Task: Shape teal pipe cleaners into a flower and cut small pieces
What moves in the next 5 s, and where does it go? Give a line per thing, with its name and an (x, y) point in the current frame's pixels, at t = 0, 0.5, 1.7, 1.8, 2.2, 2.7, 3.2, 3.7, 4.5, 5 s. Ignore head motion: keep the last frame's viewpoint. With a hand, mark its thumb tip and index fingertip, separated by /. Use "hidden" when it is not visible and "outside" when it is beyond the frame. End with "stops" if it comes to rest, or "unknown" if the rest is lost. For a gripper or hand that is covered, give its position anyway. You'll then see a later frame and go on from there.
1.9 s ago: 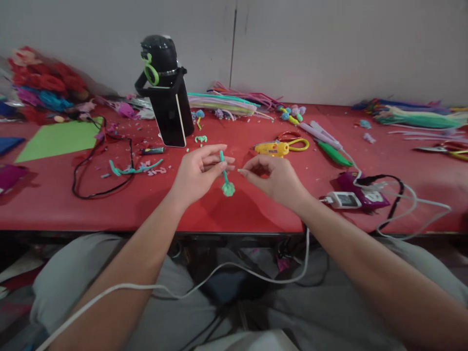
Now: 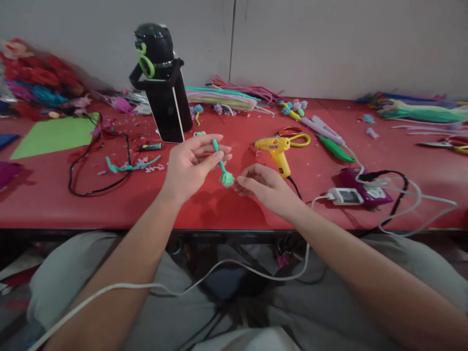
teal pipe cleaner flower: (226, 176) (228, 179) (214, 173) (202, 170) (184, 167) (179, 170) (202, 172) (203, 172) (192, 171) (190, 171)
left hand: (228, 153)/(223, 139) (232, 158)/(228, 144) (218, 152)/(214, 139) (205, 148)/(201, 132) (182, 143)/(185, 138) (174, 146)/(180, 142) (206, 153)/(203, 142) (205, 154)/(200, 145) (193, 151)/(189, 143) (190, 151)/(187, 143)

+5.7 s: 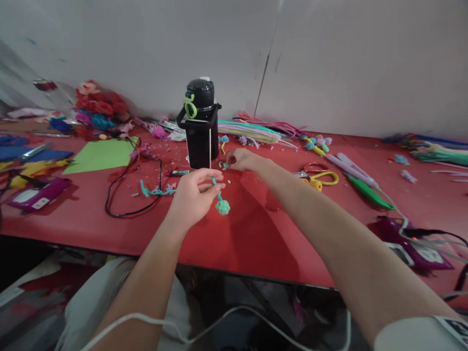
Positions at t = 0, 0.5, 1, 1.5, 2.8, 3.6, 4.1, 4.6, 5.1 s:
teal pipe cleaner flower: (223, 205) (223, 205) (226, 205) (229, 205) (258, 237) (242, 211) (239, 207) stops
yellow hot glue gun: (313, 182) (313, 182) (313, 182) (313, 182) (313, 182) (297, 186) (282, 211) stops
small light green pipe cleaner piece: hidden hidden hidden (230, 159) (272, 205) (253, 187) (243, 178) stops
left hand: (225, 185)/(223, 178) (224, 188)/(223, 179) (226, 187)/(225, 179) (227, 186)/(229, 179) (278, 205)/(270, 210) (245, 179)/(242, 182) (241, 176)/(239, 180) stops
right hand: (231, 169)/(228, 167) (232, 164)/(228, 161) (226, 162)/(231, 159) (230, 162)/(228, 160) (274, 205)/(274, 209) (286, 197)/(296, 203) (272, 226)/(274, 224) (270, 225)/(272, 224) (269, 226)/(269, 224)

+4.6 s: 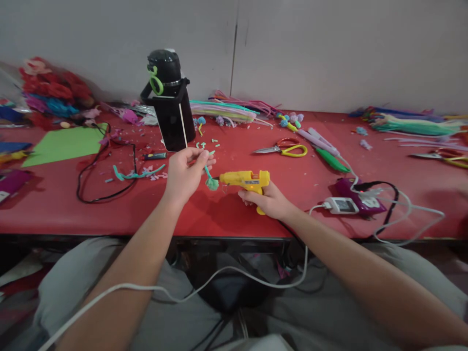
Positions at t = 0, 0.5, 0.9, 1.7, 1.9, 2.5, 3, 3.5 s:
teal pipe cleaner flower: (211, 181) (211, 181) (208, 180) (231, 199) (232, 199) (236, 202) (234, 192) (233, 192)
yellow hot glue gun: (249, 181) (248, 182) (265, 165) (269, 159) stops
small light green pipe cleaner piece: (212, 153) (212, 153) (206, 149) (238, 170) (239, 173) (242, 173) (237, 188) (236, 187)
left hand: (208, 151)/(209, 156) (209, 150)/(208, 155) (205, 147)/(204, 153) (239, 167)/(235, 173) (243, 169)/(238, 176) (242, 173)/(240, 179) (234, 171)/(234, 166) (234, 170)/(233, 166)
right hand: (239, 193)/(243, 194) (238, 195)/(240, 195) (254, 177)/(253, 174) (243, 174)/(240, 177) (243, 173)/(242, 178) (246, 177)/(246, 183) (244, 189)/(243, 194) (240, 190)/(238, 196)

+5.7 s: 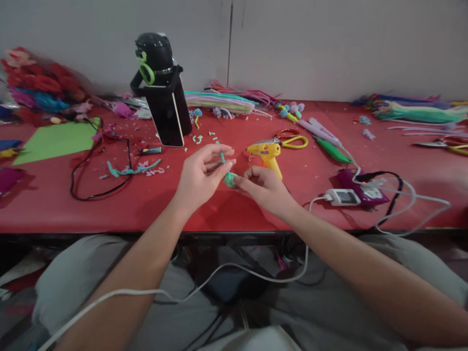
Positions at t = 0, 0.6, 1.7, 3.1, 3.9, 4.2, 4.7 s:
teal pipe cleaner flower: (229, 177) (220, 177) (215, 174) (193, 164) (203, 174) (220, 182) (232, 189)
yellow hot glue gun: (266, 152) (263, 151) (248, 173) (274, 151) stops
left hand: (233, 166)/(231, 153) (222, 163)/(221, 149) (212, 159)/(212, 144) (189, 150)/(185, 134) (203, 158)/(201, 144) (222, 165)/(221, 152) (239, 174)/(237, 158)
right hand: (234, 179)/(243, 186) (254, 164)/(269, 165) (243, 186)/(245, 190) (267, 131)/(276, 116) (223, 147)/(217, 143) (248, 169)/(249, 169) (244, 173)/(248, 172)

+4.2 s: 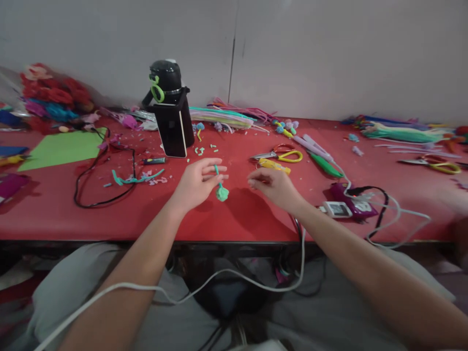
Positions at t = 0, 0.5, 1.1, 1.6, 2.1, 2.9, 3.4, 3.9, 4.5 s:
teal pipe cleaner flower: (222, 192) (233, 199) (233, 198) (234, 198) (233, 198) (230, 192) (234, 190) stops
small light green pipe cleaner piece: hidden (243, 184) (241, 184) (236, 190) (234, 190) (234, 192) hidden hidden hidden
left hand: (224, 176)/(223, 164) (240, 186)/(238, 170) (239, 183)/(237, 168) (241, 183)/(237, 168) (241, 182)/(237, 168) (236, 177)/(233, 162) (240, 176)/(235, 159) (241, 177)/(236, 159) (244, 180)/(240, 163)
right hand: (248, 180)/(249, 181) (245, 185)/(249, 184) (244, 186)/(246, 187) (240, 190)/(241, 192) (239, 193)/(238, 198) (241, 194)/(235, 198) (238, 187)/(251, 192) (239, 189)/(254, 195) (238, 191)/(253, 195)

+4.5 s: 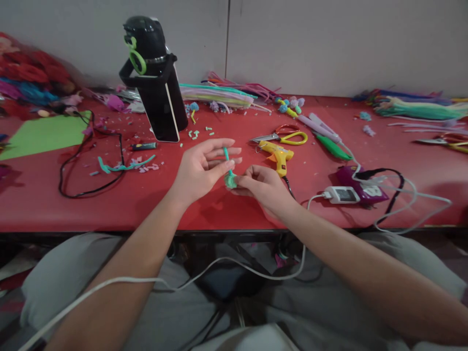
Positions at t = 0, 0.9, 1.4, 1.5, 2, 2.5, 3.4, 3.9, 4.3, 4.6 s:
teal pipe cleaner flower: (230, 178) (217, 169) (206, 163) (207, 163) (212, 168) (213, 169) (202, 159) (190, 160) (187, 160) (190, 160)
yellow hot glue gun: (278, 153) (277, 154) (285, 132) (282, 134) (252, 172) (250, 173) (256, 169) (263, 149) stops
left hand: (239, 165)/(235, 145) (222, 154)/(220, 134) (207, 146)/(204, 130) (208, 147)/(205, 131) (215, 154)/(213, 137) (215, 154)/(213, 137) (203, 143)/(198, 128) (192, 141)/(185, 126) (185, 144)/(182, 127) (184, 142)/(179, 128)
right hand: (232, 177)/(250, 182) (274, 158)/(284, 171) (274, 154)/(278, 145) (271, 153)/(273, 147) (235, 181)/(241, 185) (238, 184)/(240, 185) (241, 176)/(238, 170) (252, 124)/(248, 117) (214, 135)/(208, 134) unknown

